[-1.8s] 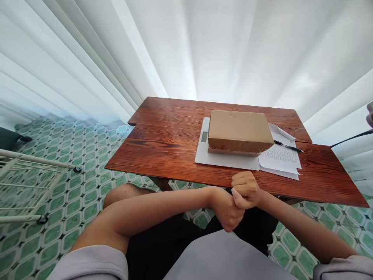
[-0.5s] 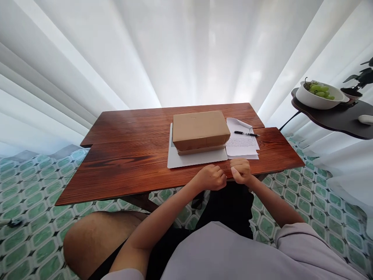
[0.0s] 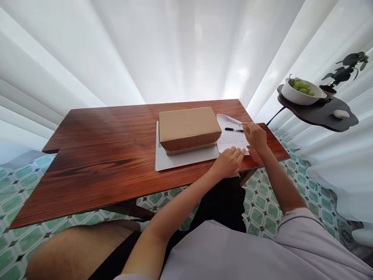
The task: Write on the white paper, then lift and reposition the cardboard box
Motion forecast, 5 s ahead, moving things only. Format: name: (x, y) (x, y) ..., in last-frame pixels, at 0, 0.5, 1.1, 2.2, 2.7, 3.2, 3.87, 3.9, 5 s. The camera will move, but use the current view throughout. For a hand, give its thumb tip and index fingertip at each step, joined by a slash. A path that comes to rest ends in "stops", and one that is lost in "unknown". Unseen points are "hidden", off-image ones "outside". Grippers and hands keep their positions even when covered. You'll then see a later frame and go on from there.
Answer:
black pen: (235, 130) (234, 129) (258, 137) (255, 137) (257, 137) (257, 137) (256, 137) (256, 137) (244, 132)
right hand: (244, 127)/(242, 125) (240, 131)/(240, 130) (250, 133)/(249, 133) (242, 135)/(245, 140) (243, 136)/(245, 140) (244, 135)/(246, 140) (244, 136)/(246, 140) (244, 136)/(246, 140) (247, 132)/(250, 129)

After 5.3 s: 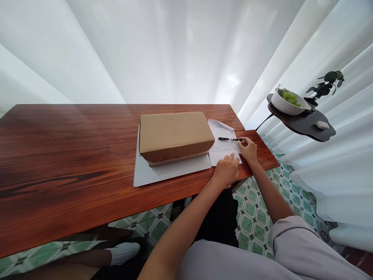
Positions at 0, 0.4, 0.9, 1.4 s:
left hand: (236, 168)/(236, 162) (237, 169)/(236, 163) (234, 175)/(234, 171) (150, 168)/(158, 155)
right hand: (239, 141)/(239, 139) (239, 141)/(239, 139) (245, 138)/(241, 143) (246, 137)/(240, 139)

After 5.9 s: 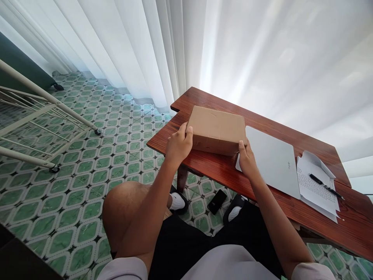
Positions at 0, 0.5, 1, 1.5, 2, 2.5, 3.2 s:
brown cardboard box: (216, 131) (219, 128) (245, 126) (282, 137) (298, 149) (297, 151) (294, 153)
left hand: (190, 127)/(189, 123) (190, 124)/(189, 120) (214, 123)/(212, 116) (250, 128)/(252, 123) (266, 139)/(268, 134) (267, 141)/(268, 136) (265, 141)/(269, 139)
right hand: (242, 140)/(241, 131) (245, 140)/(245, 129) (277, 143)/(274, 132) (313, 158)/(306, 148) (330, 172)/(323, 162) (327, 174)/(319, 163) (328, 175)/(318, 164)

